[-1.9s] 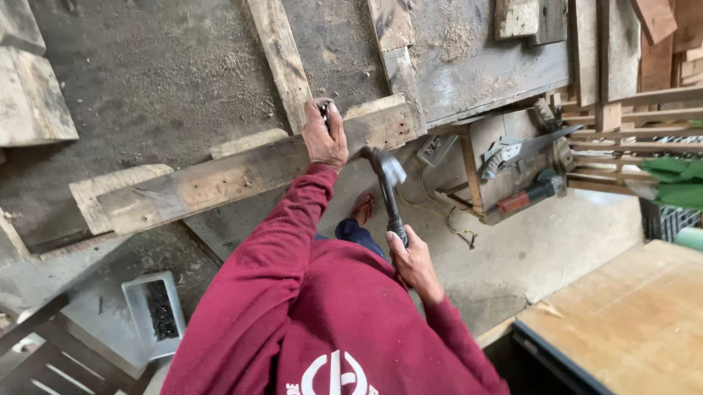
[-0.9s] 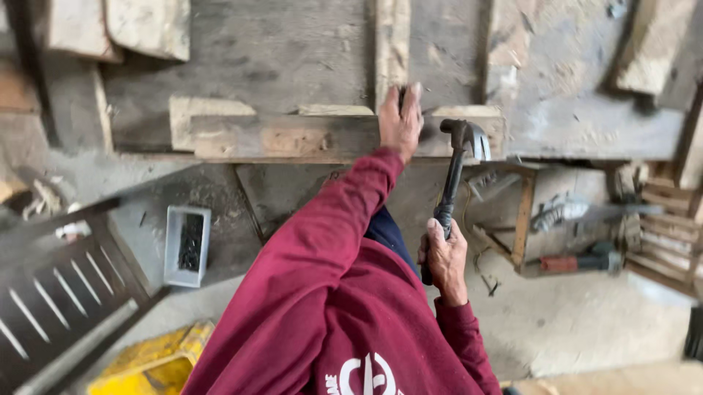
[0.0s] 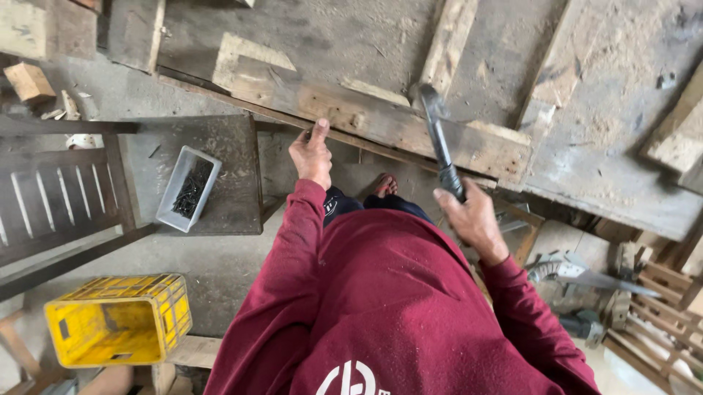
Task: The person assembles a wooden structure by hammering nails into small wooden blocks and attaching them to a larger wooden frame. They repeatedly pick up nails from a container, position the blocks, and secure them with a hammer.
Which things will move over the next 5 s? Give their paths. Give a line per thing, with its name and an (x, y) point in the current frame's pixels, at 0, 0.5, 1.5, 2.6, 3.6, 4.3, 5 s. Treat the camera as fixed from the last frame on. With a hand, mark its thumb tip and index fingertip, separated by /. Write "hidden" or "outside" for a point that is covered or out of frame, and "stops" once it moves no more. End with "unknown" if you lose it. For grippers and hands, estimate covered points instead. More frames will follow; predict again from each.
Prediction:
claw hammer with black grip: (440, 145) (464, 76) (472, 83) stops
bunch of dark nails: hidden hidden hidden hidden (143, 66) (195, 99) (199, 111)
pale wooden block: (250, 60) (250, 60) (250, 60) (250, 60) (200, 80) (253, 91) (281, 84)
wooden plank frame: (376, 124) (376, 124) (376, 124) (390, 141) (336, 116) (354, 113) (381, 128)
left hand: (325, 119)/(327, 132) (260, 132)/(205, 94) (303, 150)/(314, 87) (351, 157)/(361, 105) (161, 103)/(146, 19) (215, 122)/(200, 61) (210, 112)/(213, 95)
right hand: (441, 190)/(450, 188) (467, 107)/(486, 85) (325, 188)/(334, 167) (374, 166)/(398, 125) (251, 125)/(238, 130) (263, 137)/(285, 121) (297, 143)/(290, 130)

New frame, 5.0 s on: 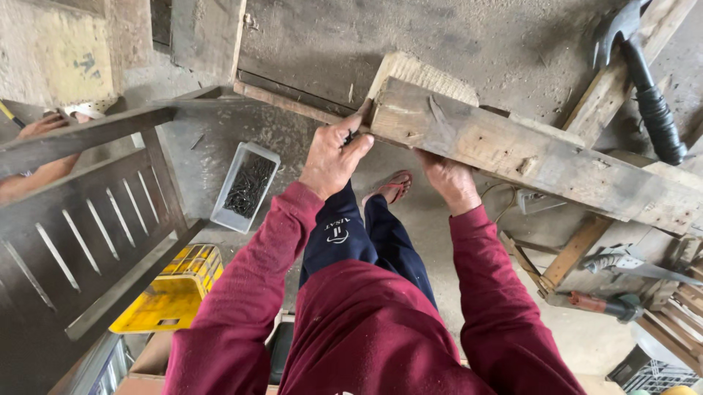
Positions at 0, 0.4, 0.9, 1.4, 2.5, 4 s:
pale wooden block: (417, 82) (413, 90) (409, 88) (420, 83) (416, 83) (425, 67)
wooden plank frame: (544, 162) (530, 160) (530, 156) (541, 163) (531, 150) (546, 159)
left hand: (368, 142)/(366, 115) (372, 145)/(368, 131) (373, 140)/(360, 117) (351, 141)/(362, 51) (370, 143)/(373, 50) (420, 150)/(452, 62)
right hand: (420, 155)/(416, 139) (419, 155)/(412, 142) (401, 153)/(429, 139) (465, 154)/(459, 151) (459, 145)/(448, 142) (421, 140)/(431, 136)

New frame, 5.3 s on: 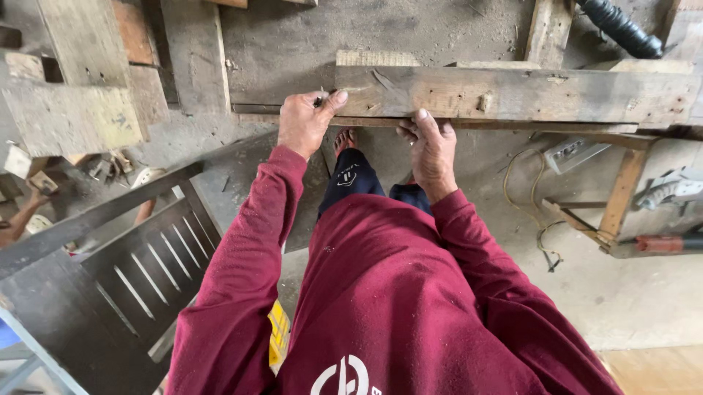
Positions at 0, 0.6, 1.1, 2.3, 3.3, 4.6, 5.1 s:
claw hammer with black grip: (610, 20) (610, 20) (610, 20) (610, 20) (554, 5) (417, 139) (399, 148)
bunch of dark nails: (319, 101) hidden hidden (321, 120) (467, 107) (328, 162) (333, 155)
pale wooden block: (376, 60) (379, 67) (384, 73) (377, 74) (344, 109) stops
wooden plank frame: (511, 95) (516, 101) (515, 107) (510, 106) (455, 132) stops
left hand: (344, 100)/(332, 104) (343, 123)/(342, 49) (353, 106)/(340, 84) (344, 117)/(346, 120) (448, 84)/(458, 75) (325, 155)/(313, 154) (332, 148)/(319, 148)
right hand: (426, 117)/(423, 117) (431, 119)/(430, 120) (433, 121)/(432, 119) (420, 125)/(422, 118) (581, 39)/(599, 3) (437, 166)/(443, 161) (417, 170)/(419, 164)

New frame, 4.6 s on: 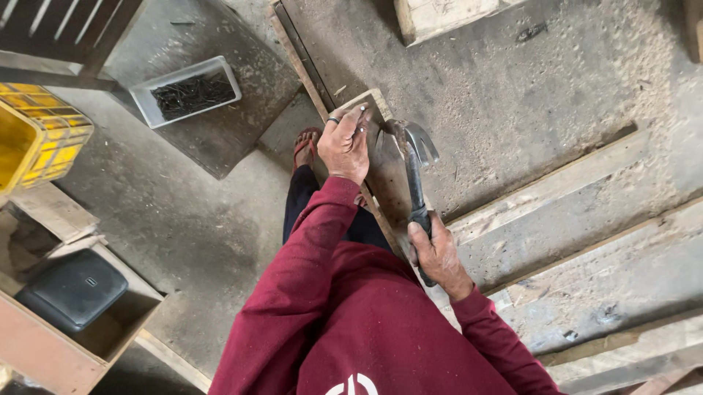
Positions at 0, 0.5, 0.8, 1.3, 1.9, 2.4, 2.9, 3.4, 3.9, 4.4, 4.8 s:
claw hammer with black grip: (416, 195) (403, 181) (413, 167) (405, 177) (516, 171) (470, 142) (418, 145) (422, 232) (471, 251) (472, 260) (483, 260)
bunch of dark nails: (360, 125) (367, 126) (359, 126) hidden hidden hidden hidden (360, 136) (471, 179) (487, 158) (499, 141)
left hand: (365, 119)/(362, 106) (373, 121)/(368, 109) (361, 118)/(358, 102) (335, 73)/(334, 83) (332, 74)/(332, 75) (333, 70)/(328, 72) (332, 59)/(325, 64) (366, 118)/(376, 122) (491, 192)/(486, 191) (484, 196)/(489, 191) (479, 195)/(482, 188)
right hand: (413, 227)/(414, 228) (409, 214)/(408, 212) (415, 214)/(415, 215) (409, 209)/(410, 201) (457, 223)/(444, 208) (441, 202)/(434, 194) (414, 194)/(418, 202) (411, 259)/(406, 266) (443, 272)/(436, 274) (443, 279)/(436, 283) (457, 284)/(449, 287)

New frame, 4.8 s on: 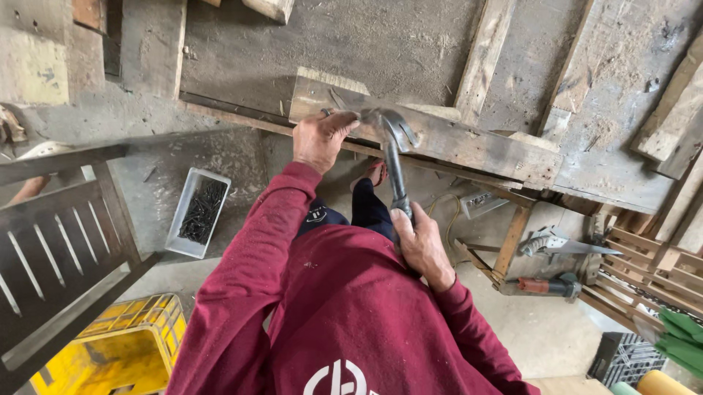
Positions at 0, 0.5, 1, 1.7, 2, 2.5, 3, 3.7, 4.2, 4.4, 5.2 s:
claw hammer with black grip: (397, 181) (386, 178) (391, 174) (554, 216) (383, 174) (449, 135) (565, 164) stops
bunch of dark nails: (318, 75) (313, 46) (312, 42) (319, 50) (313, 49) (278, 53) (334, 167) hidden hidden hidden hidden
pale wooden block: (330, 81) (330, 81) (330, 81) (330, 81) (330, 81) (330, 81) (330, 81) (330, 81) (330, 81) (320, 80) (307, 93)
wooden plank frame: (431, 135) (431, 135) (431, 135) (431, 135) (431, 135) (431, 135) (431, 135) (400, 145) (383, 143) (386, 147) (398, 159)
left hand: (357, 127)/(355, 119) (325, 31)/(323, 33) (320, 32)/(317, 36) (326, 37)/(324, 43) (320, 35)/(319, 48) (296, 41)/(294, 52) (349, 163)/(338, 156) (352, 159)/(364, 150) (306, 138)/(304, 153) (328, 131)/(325, 144) (341, 148)/(332, 162)
right hand: (400, 217)/(402, 223) (405, 201)/(404, 206) (419, 205)/(426, 209) (542, 274)/(516, 234) (403, 209)/(403, 211) (443, 182)/(457, 190) (533, 141)/(552, 128) (545, 198)/(534, 197) (407, 197)/(425, 184) (395, 184)/(415, 168) (395, 185)/(413, 155)

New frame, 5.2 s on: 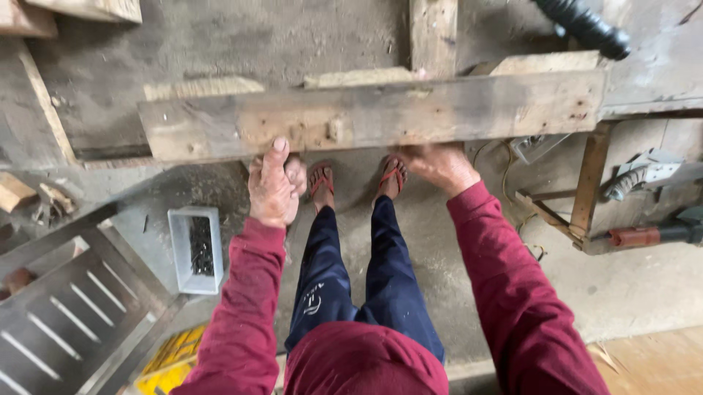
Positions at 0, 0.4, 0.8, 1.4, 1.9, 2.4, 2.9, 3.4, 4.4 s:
bunch of dark nails: hidden hidden (312, 160) (314, 153) (294, 172) (208, 66) (227, 66) hidden hidden
pale wooden block: (202, 89) (206, 89) (204, 78) (205, 68) (189, 72) stops
wooden plank frame: (371, 115) (376, 114) (373, 104) (374, 104) (381, 103) (381, 103) (376, 102) (367, 107) (365, 101)
left hand: (279, 139)/(282, 157) (282, 138)/(287, 154) (333, 153)/(323, 151) (337, 144)/(327, 146) (308, 151)/(303, 145) (227, 45)/(226, 39) (249, 51)/(246, 49) (331, 48)/(324, 39) (385, 40)/(354, 47)
right hand: (391, 146)/(398, 98) (382, 146)/(394, 94) (387, 142)/(413, 111) (390, 146)/(418, 113) (391, 164)/(422, 131) (271, 158)/(285, 133) (264, 143)/(273, 120) (279, 182)/(282, 158) (365, 128)/(405, 60)

